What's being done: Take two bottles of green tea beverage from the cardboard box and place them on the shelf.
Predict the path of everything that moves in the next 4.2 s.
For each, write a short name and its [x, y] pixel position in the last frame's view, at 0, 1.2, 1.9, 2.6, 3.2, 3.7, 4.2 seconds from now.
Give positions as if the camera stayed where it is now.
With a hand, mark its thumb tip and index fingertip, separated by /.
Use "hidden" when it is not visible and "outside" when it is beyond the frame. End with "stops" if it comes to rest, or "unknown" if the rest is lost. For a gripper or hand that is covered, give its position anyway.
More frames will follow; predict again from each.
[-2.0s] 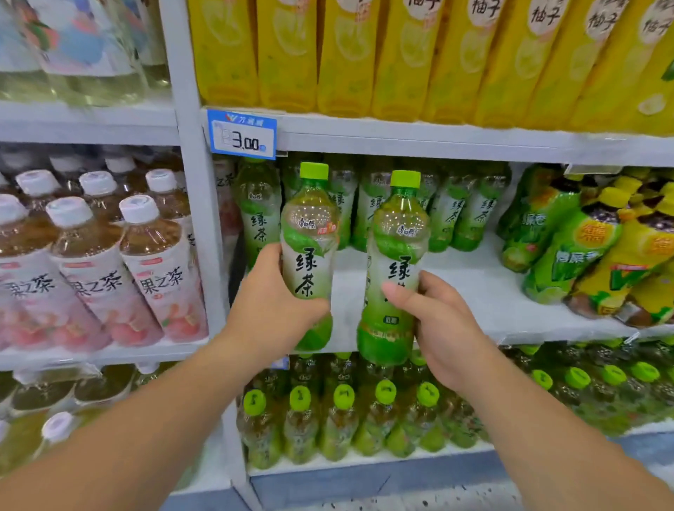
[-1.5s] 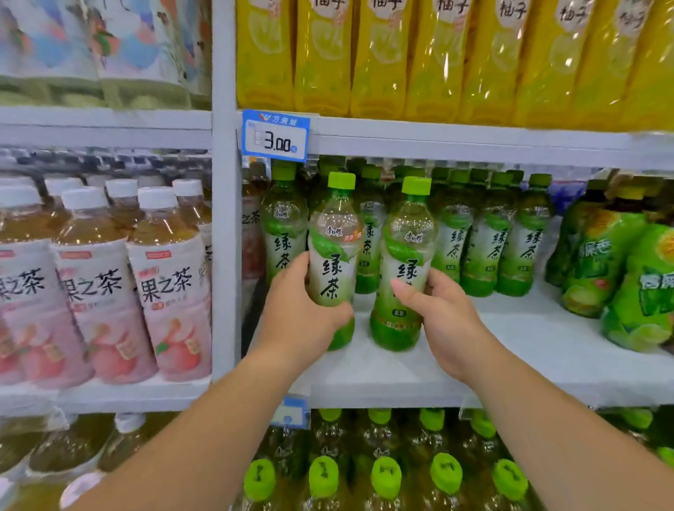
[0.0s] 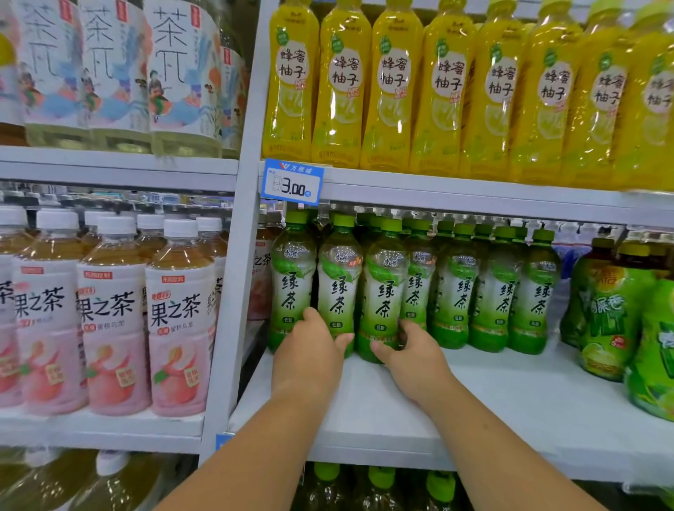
green tea bottle: [339, 284] [338, 284] [336, 304] stops
left hand: [349, 327]/[320, 327] [325, 319]/[314, 318] [328, 333]/[321, 330] [431, 158]/[380, 235] unknown
right hand: [371, 342]/[380, 323] [381, 328]/[393, 317] [393, 341]/[402, 338] outside/[664, 331] unknown

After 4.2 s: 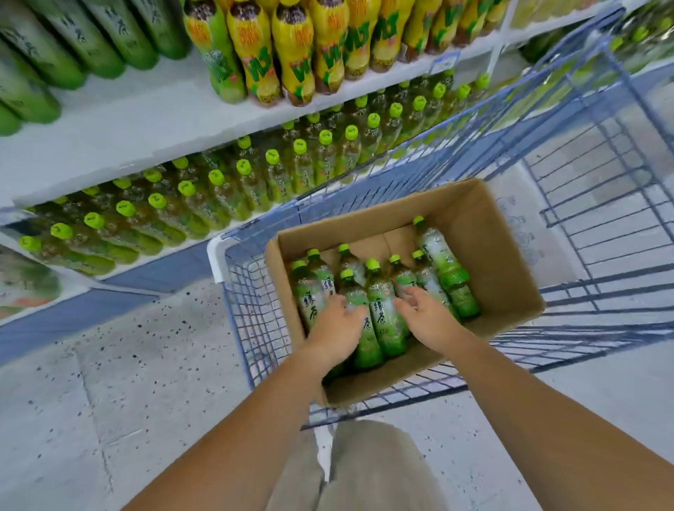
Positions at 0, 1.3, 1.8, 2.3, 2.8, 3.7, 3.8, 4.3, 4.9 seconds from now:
green tea bottle: [358, 319] [372, 314] [372, 286] [274, 224] [15, 151] outside outside [17, 75] [12, 55]
green tea bottle: [384, 308] [402, 304] [413, 282] [337, 224] [127, 160] [58, 74] [65, 76] [78, 68] [68, 42]
left hand: [363, 302]/[343, 294] [392, 332]/[383, 328] [389, 305]/[384, 293] [301, 235]/[289, 228] [84, 164]/[75, 161] [51, 108]/[28, 99] [60, 105]/[33, 96] [91, 125]/[62, 105] [86, 106]/[61, 108]
right hand: [393, 294]/[400, 287] [393, 309]/[391, 305] [402, 284]/[400, 278] [327, 232]/[334, 219] [144, 178]/[152, 161] [75, 99]/[85, 69] [80, 101]/[90, 68] [108, 118]/[110, 90] [108, 97]/[107, 72]

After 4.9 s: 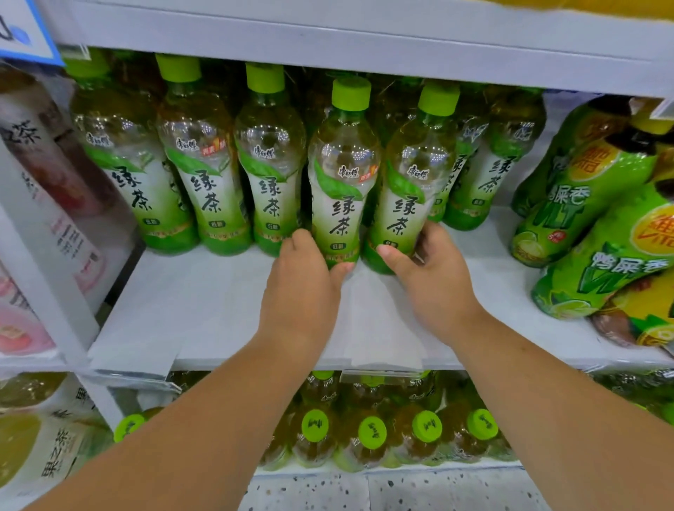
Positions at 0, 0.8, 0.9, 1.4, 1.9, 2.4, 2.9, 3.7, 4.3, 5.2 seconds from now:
green tea bottle: [342, 177] [337, 175] [338, 175] [338, 173] [341, 167] [338, 190] stops
green tea bottle: [412, 181] [403, 179] [403, 179] [402, 176] [404, 172] [398, 190] stops
left hand: [350, 256]/[314, 246] [342, 248]/[305, 226] [342, 248]/[306, 225] [341, 247]/[307, 225] [339, 247]/[319, 239] [334, 249]/[319, 243] [318, 405]/[320, 382] unknown
right hand: [383, 252]/[395, 222] [377, 246]/[388, 219] [378, 245]/[391, 219] [381, 245]/[388, 216] [390, 247]/[394, 222] [405, 264]/[408, 247] [434, 450]/[442, 398] unknown

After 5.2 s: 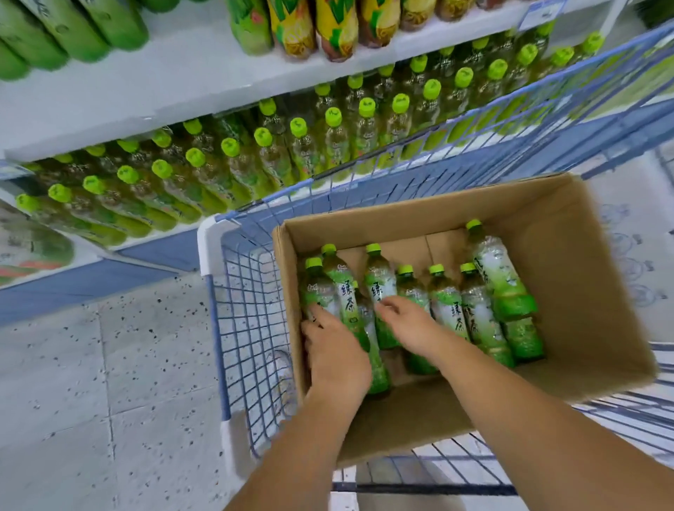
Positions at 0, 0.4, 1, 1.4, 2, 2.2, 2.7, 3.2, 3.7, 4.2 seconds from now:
green tea bottle: [320, 300] [329, 313] [341, 337] [350, 325] [373, 294] [360, 296] [164, 250] outside [46, 18] outside
green tea bottle: [344, 295] [343, 296] [343, 294] [407, 301] [441, 304] [423, 297] [226, 268] outside [98, 7] outside
left hand: [354, 351]/[306, 308] [350, 350]/[305, 305] [361, 355]/[312, 313] [373, 349]/[342, 318] [397, 315]/[382, 296] [383, 311]/[377, 298] [196, 257]/[191, 242] [3, 146]/outside [82, 38]/[65, 27] [129, 28]/[103, 4]
right hand: [371, 301]/[377, 298] [344, 300]/[347, 297] [347, 305]/[354, 300] [401, 296]/[409, 296] [434, 298]/[428, 285] [423, 290]/[419, 273] [253, 256]/[274, 235] outside/[52, 117] [117, 21]/outside [155, 25]/outside

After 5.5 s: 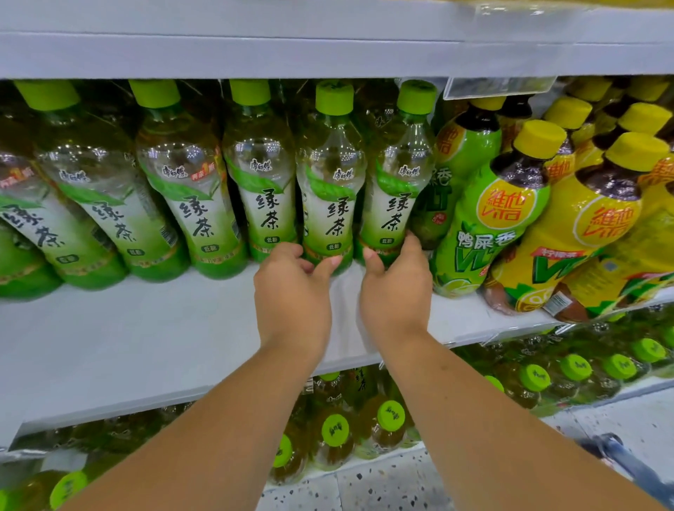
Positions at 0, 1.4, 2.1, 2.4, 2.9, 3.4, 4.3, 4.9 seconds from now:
green tea bottle: [395, 179] [391, 166] [391, 189] stops
left hand: [336, 250]/[302, 245] [335, 239]/[305, 224] [309, 310]/[304, 298] [273, 495]/[280, 416] unknown
right hand: [370, 247]/[394, 232] [378, 238]/[398, 228] [382, 331]/[391, 312] [409, 498]/[418, 433] unknown

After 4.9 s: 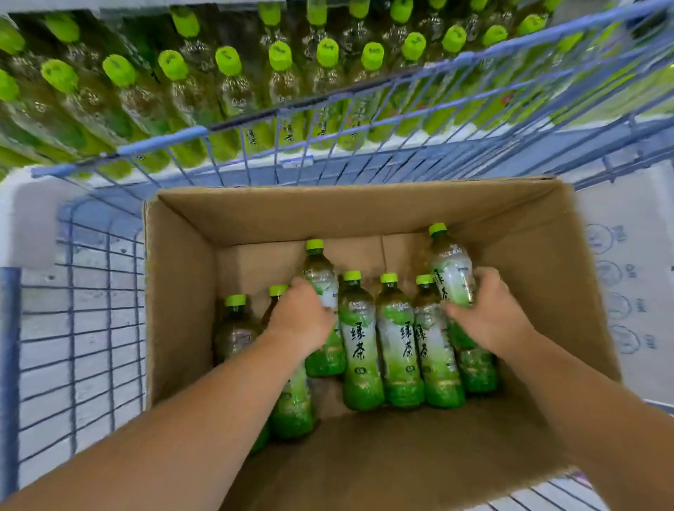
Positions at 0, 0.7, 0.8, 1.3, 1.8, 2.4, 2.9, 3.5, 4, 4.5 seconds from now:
green tea bottle: [321, 306] [330, 312] [331, 313] [313, 311] [265, 353] outside hidden hidden outside outside
green tea bottle: [455, 284] [427, 316] [413, 318] [381, 328] [376, 382] outside hidden hidden outside outside
left hand: [330, 306]/[309, 299] [347, 318]/[317, 303] [349, 321]/[317, 300] [338, 307]/[319, 290] [304, 351]/[275, 307] unknown
right hand: [438, 307]/[468, 279] [414, 333]/[421, 313] [396, 335]/[400, 316] [367, 327]/[371, 311] [352, 386]/[359, 357] outside unknown

